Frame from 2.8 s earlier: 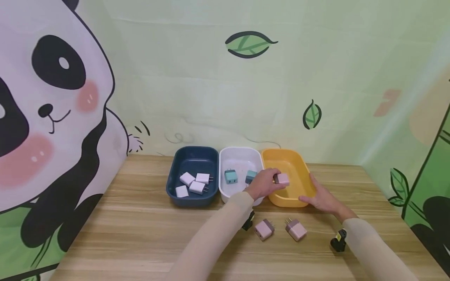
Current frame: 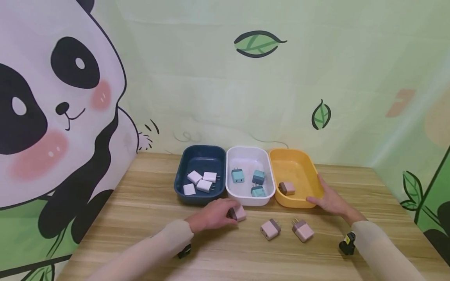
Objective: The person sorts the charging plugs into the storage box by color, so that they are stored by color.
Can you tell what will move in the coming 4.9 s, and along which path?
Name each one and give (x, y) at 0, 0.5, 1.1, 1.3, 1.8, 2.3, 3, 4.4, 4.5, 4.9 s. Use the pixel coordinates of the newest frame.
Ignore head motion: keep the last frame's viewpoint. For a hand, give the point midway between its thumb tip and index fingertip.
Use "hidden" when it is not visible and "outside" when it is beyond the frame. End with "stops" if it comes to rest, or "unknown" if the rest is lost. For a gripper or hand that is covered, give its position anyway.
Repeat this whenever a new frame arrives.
pink charging plug: (238, 213) (239, 214) (242, 214) (249, 216) (268, 208) (279, 187) (286, 178) stops
left hand: (236, 209) (238, 210) (243, 211) (247, 211) (264, 204) (276, 184) (282, 176) (279, 172) stops

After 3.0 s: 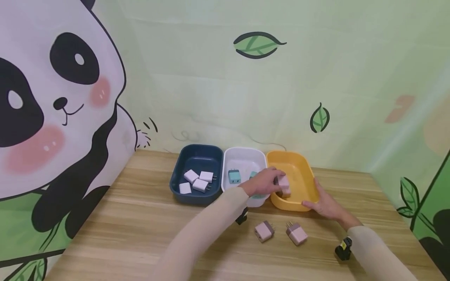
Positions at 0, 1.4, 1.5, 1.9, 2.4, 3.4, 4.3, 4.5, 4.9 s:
left hand: (278, 178) (275, 174) (275, 173) (274, 172) (269, 179) (263, 215) (262, 225) stops

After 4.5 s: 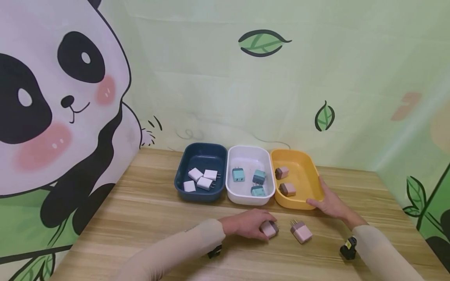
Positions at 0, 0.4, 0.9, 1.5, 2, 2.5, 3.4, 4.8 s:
pink charging plug: (269, 229) (269, 228) (269, 228) (269, 226) (270, 219) (275, 200) (287, 188) (291, 189)
left hand: (266, 223) (264, 221) (266, 223) (267, 219) (268, 213) (273, 196) (284, 185) (286, 185)

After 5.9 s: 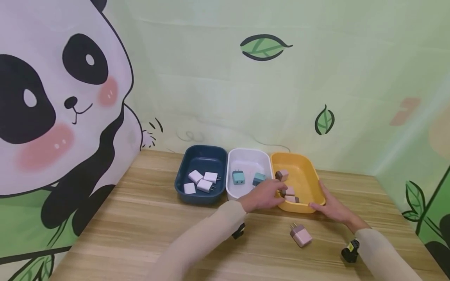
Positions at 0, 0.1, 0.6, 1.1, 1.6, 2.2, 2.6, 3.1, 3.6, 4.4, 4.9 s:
pink charging plug: (301, 236) (301, 236) (301, 236) (301, 236) (301, 236) (301, 236) (301, 235) (301, 235) (298, 236) (285, 230) (276, 225)
left hand: (279, 191) (278, 193) (276, 204) (278, 216) (285, 224) (292, 228) (295, 227) (295, 228) (291, 230) (279, 226) (271, 221)

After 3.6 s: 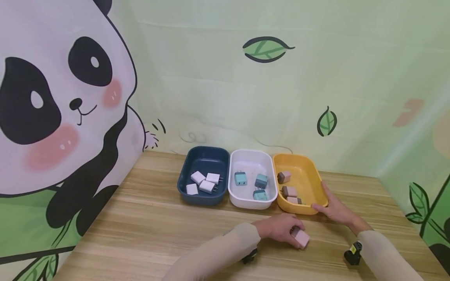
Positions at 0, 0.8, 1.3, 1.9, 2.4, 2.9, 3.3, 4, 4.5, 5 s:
pink charging plug: (300, 237) (287, 231) (278, 226) (273, 212) (273, 204) (274, 200) (278, 194) (285, 191) (288, 186) (290, 182)
left hand: (293, 231) (281, 227) (274, 222) (269, 210) (269, 203) (270, 198) (274, 193) (281, 190) (284, 185) (285, 180)

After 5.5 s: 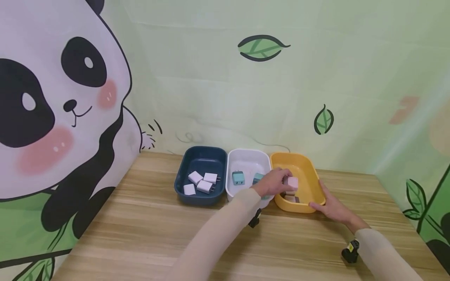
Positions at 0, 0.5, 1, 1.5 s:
left hand: (286, 180) (286, 179) (282, 174) (275, 178)

